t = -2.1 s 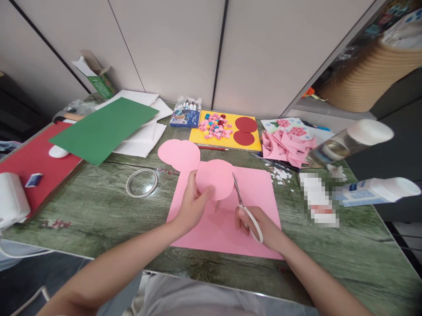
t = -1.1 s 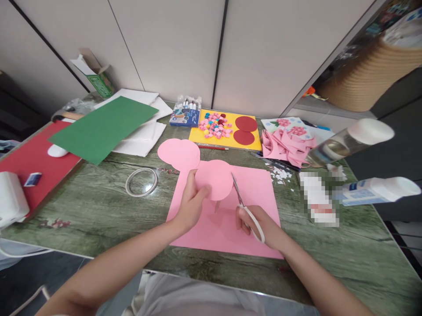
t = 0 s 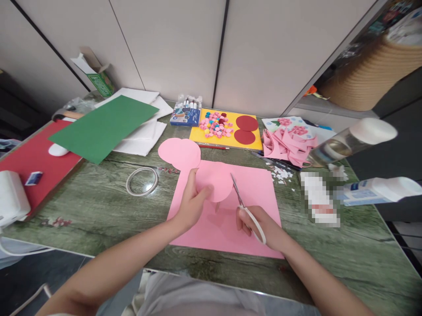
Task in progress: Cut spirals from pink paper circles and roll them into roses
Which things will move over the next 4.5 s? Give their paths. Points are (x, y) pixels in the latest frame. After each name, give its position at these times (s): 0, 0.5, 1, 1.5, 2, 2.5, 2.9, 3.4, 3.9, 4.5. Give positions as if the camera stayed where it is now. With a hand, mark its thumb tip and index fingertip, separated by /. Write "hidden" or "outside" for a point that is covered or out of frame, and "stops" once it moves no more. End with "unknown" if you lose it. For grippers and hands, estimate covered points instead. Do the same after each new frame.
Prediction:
pink paper circle: (215, 182) (207, 173) (214, 178) stops
right hand: (238, 210)/(241, 232) (238, 212)/(245, 231) (239, 207)/(244, 224) (240, 207)/(245, 225) (240, 207)/(245, 225) (240, 207)/(246, 225) (240, 208)/(245, 224) (239, 207)/(244, 225) (240, 207)/(246, 227) (240, 207)/(248, 227)

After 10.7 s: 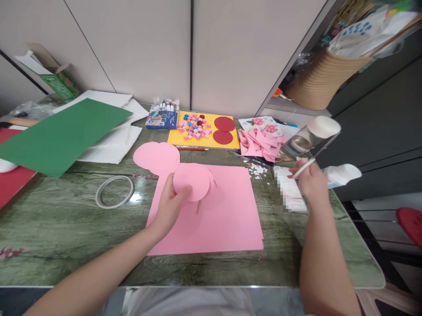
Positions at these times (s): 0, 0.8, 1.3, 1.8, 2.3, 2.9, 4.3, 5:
pink paper circle: (192, 183) (187, 174) (187, 174) (186, 174) (186, 173) (186, 174) (188, 174) (184, 171)
white-handled scissors: (312, 161) (230, 197) (228, 198) (228, 202) (227, 203) (226, 203) (227, 203) (229, 207)
left hand: (189, 186)/(186, 176) (185, 179)/(184, 170) (185, 178)/(185, 169) (184, 178)/(183, 172) (185, 179)/(183, 172) (185, 179)/(183, 172) (189, 181)/(187, 171) (186, 178)/(183, 170)
right hand: (302, 162)/(294, 165) (224, 207)/(226, 214) (223, 207)/(226, 217) (224, 210)/(226, 219) (224, 211)/(227, 222) (224, 212)/(231, 222) (223, 210)/(225, 222) (227, 213)/(230, 227)

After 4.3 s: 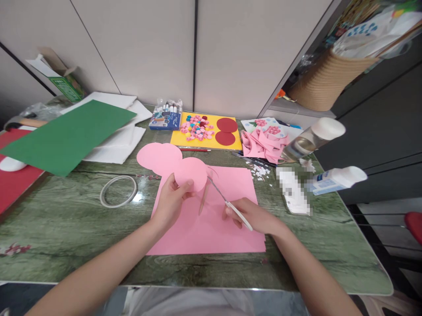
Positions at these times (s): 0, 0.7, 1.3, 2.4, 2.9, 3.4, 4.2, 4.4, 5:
pink paper circle: (191, 175) (187, 171) (194, 177) (199, 183) (200, 183) (195, 178) stops
left hand: (192, 181)/(190, 172) (188, 179)/(185, 170) (193, 183)/(191, 172) (199, 188)/(197, 180) (199, 188)/(197, 181) (194, 184)/(192, 174) (200, 188)/(197, 182) stops
right hand: (225, 211)/(227, 223) (230, 215)/(232, 228) (231, 211)/(229, 230) (232, 206)/(230, 229) (232, 208)/(230, 229) (236, 208)/(233, 229) (230, 206)/(227, 224) stops

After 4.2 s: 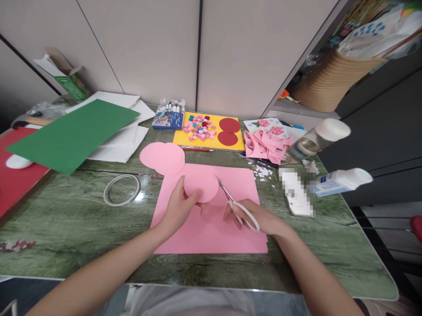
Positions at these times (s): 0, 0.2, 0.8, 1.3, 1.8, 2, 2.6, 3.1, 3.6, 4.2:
left hand: (202, 188)/(200, 181) (202, 188)/(199, 183) (200, 187)/(197, 181) (197, 186)/(195, 178) (198, 187)/(197, 181) (198, 187)/(197, 181) (194, 185)/(194, 181) (194, 188)/(196, 183) (192, 186)/(193, 181) (198, 188)/(197, 182)

